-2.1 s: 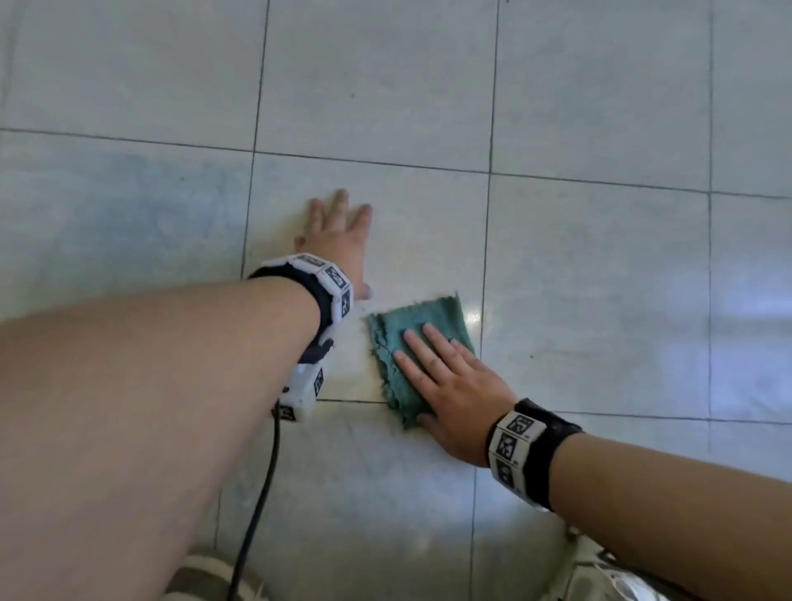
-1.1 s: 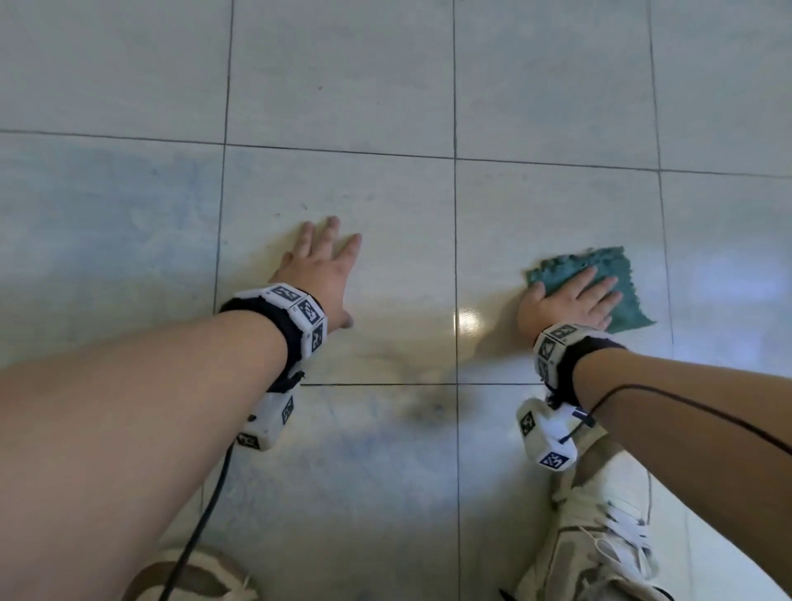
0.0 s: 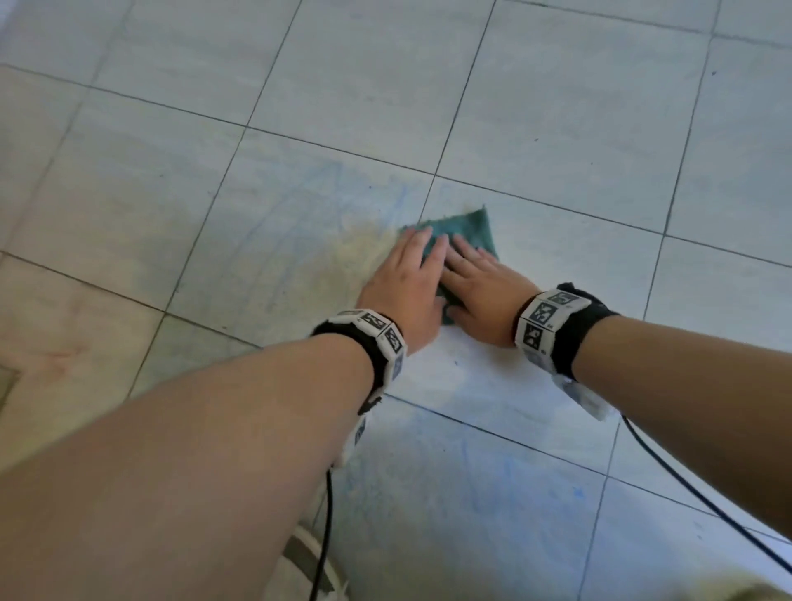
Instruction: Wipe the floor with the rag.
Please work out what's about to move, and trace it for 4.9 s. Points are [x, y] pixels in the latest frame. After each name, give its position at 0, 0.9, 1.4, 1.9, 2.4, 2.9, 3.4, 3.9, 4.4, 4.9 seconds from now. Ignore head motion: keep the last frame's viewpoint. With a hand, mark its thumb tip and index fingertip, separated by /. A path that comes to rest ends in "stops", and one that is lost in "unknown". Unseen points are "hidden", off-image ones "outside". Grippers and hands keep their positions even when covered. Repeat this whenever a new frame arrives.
green rag: [450, 257] [293, 183] [351, 187] [259, 182] [315, 164] [417, 218] [386, 217] [307, 247] [396, 252] [328, 236]
left hand: [445, 294]/[443, 227] [323, 201]/[292, 161] [379, 201]/[367, 161] [291, 180]/[264, 152] [341, 170]/[324, 135] [440, 241]/[443, 197] [413, 238]/[408, 193] [332, 262]/[320, 220] [419, 273]/[417, 228] [353, 253]/[344, 212]
right hand: [447, 304]/[434, 244] [395, 285]/[412, 204] [389, 277]/[413, 197] [418, 275]/[475, 190] [415, 277]/[468, 189] [414, 277]/[468, 197] [444, 309]/[486, 219] [446, 313]/[488, 223] [429, 312]/[464, 228] [412, 316]/[437, 228]

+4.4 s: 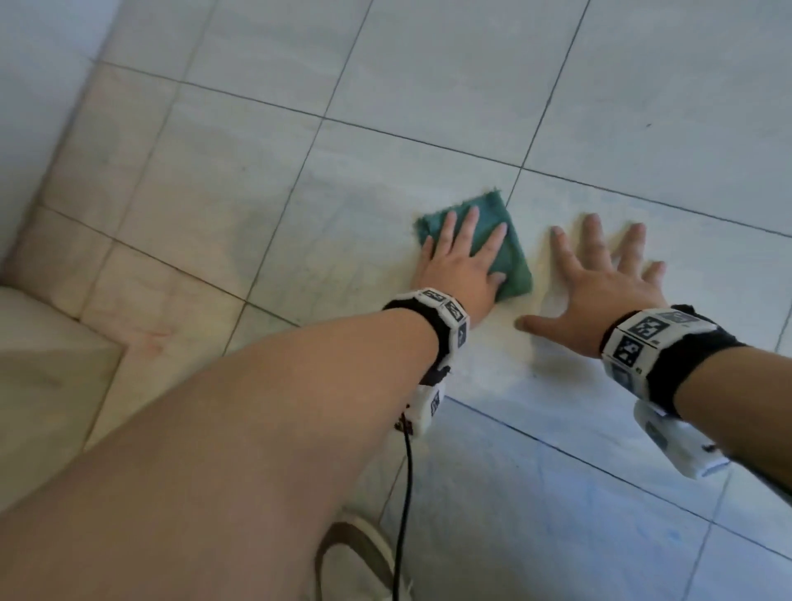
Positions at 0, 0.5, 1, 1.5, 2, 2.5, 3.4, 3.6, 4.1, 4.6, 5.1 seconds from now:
green rag: [475, 252] [403, 232] [288, 263] [353, 306] [475, 354] [503, 323] [662, 222] [784, 254] [683, 315] [592, 343] [620, 370]
left hand: [500, 276]/[501, 226] [429, 251]/[421, 207] [312, 261]/[286, 233] [375, 316]/[362, 272] [503, 381]/[503, 325] [529, 344]/[528, 289] [528, 312]/[517, 235] [529, 311]/[517, 237] [528, 323]/[514, 248] [532, 349]/[543, 275] [551, 365]/[548, 279]
right hand: [512, 319]/[556, 228] [492, 323]/[525, 227] [491, 325]/[525, 228] [493, 327]/[526, 228] [508, 328]/[528, 230] [548, 307]/[562, 228] [631, 243]/[659, 192] [736, 268]/[791, 231] [650, 339]/[676, 280] [568, 377]/[573, 315] [589, 395]/[609, 333]

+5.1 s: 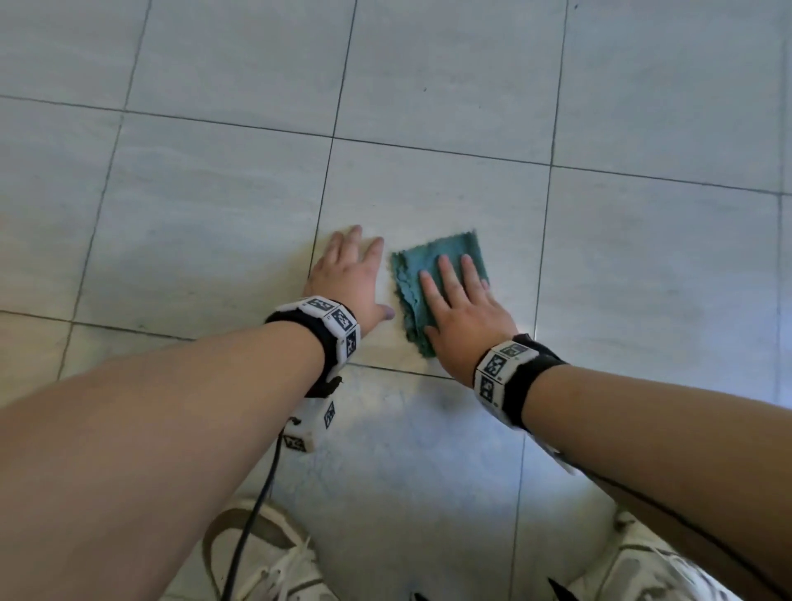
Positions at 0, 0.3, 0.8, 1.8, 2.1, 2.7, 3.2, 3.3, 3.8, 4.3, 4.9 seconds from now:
green rag: [442, 292] [578, 319] [423, 319] [469, 341] stops
left hand: [394, 305]/[374, 231] [396, 306]/[378, 232] [375, 299]/[374, 231] unknown
right hand: [426, 320]/[429, 265] [559, 346]/[567, 291] [425, 354]/[403, 304] unknown

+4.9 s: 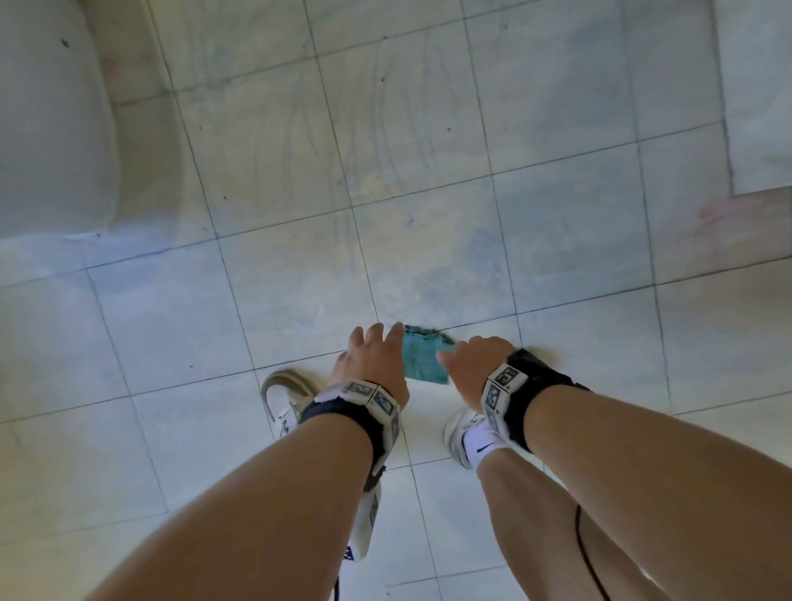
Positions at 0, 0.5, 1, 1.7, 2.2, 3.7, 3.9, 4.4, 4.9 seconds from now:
green rag: [428, 356] [417, 355] [402, 238] [450, 208] [470, 199] [493, 250] [447, 278] [454, 283] [602, 264]
left hand: [394, 372]/[395, 313] [372, 286]/[366, 250] [371, 261]/[354, 216] [369, 262]/[354, 217] [385, 263]/[371, 212] [432, 278]/[430, 222] [433, 279]/[431, 223] [430, 266]/[433, 222] [459, 259]/[457, 209]
right hand: [465, 372]/[450, 358] [426, 360]/[400, 336] [391, 252]/[393, 214] [426, 222]/[443, 188] [444, 214]/[468, 182] [465, 261]/[492, 229] [437, 301]/[440, 264] [428, 291]/[457, 260] [574, 252]/[616, 253]

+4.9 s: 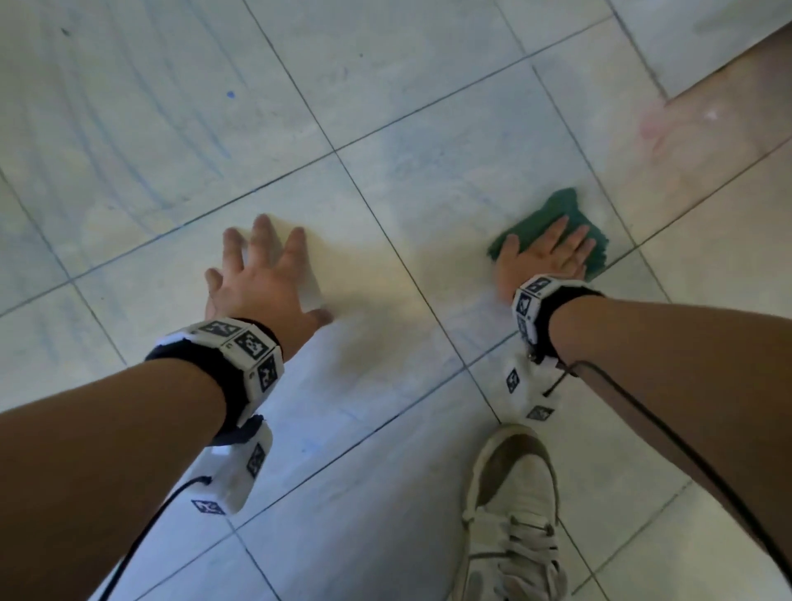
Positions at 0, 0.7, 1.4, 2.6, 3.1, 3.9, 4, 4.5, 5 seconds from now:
green rag: [552, 242] [482, 211] [391, 229] [382, 261] [527, 205] [505, 277] [431, 321] [257, 347] [229, 322]
left hand: [332, 307]/[294, 222] [332, 310]/[298, 225] [331, 309]/[297, 223] [330, 309]/[300, 224] [329, 309]/[302, 226] [323, 310]/[299, 231] [321, 312]/[297, 234] [173, 342]/[161, 271] [256, 345]/[240, 275]
right hand: [508, 238]/[566, 219] [448, 234]/[474, 180] [376, 259]/[375, 196] [363, 307]/[359, 229] [481, 233]/[522, 174] [460, 310]/[494, 236] [397, 373]/[408, 281] [231, 412]/[200, 323] [282, 292]/[248, 213]

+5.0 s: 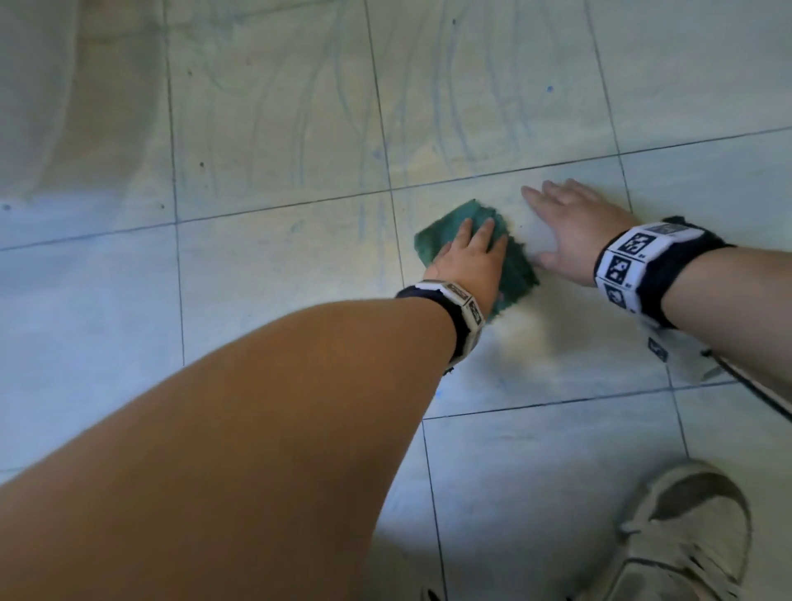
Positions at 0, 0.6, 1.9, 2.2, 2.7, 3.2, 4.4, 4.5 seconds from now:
green rag: [476, 260] [301, 253] [251, 360] [269, 316] [273, 247] [162, 239] [330, 242] [380, 276]
left hand: [491, 286]/[501, 227] [338, 269]/[312, 213] [297, 364]/[246, 316] [317, 318]/[265, 274] [310, 259]/[272, 207] [205, 224]/[151, 205] [373, 258]/[337, 206] [414, 309]/[397, 243]
right hand: [529, 253]/[529, 181] [429, 298]/[446, 206] [411, 316]/[411, 215] [393, 331]/[390, 232] [374, 328]/[369, 219] [351, 321]/[355, 211] [479, 304]/[508, 204] [452, 307]/[467, 208]

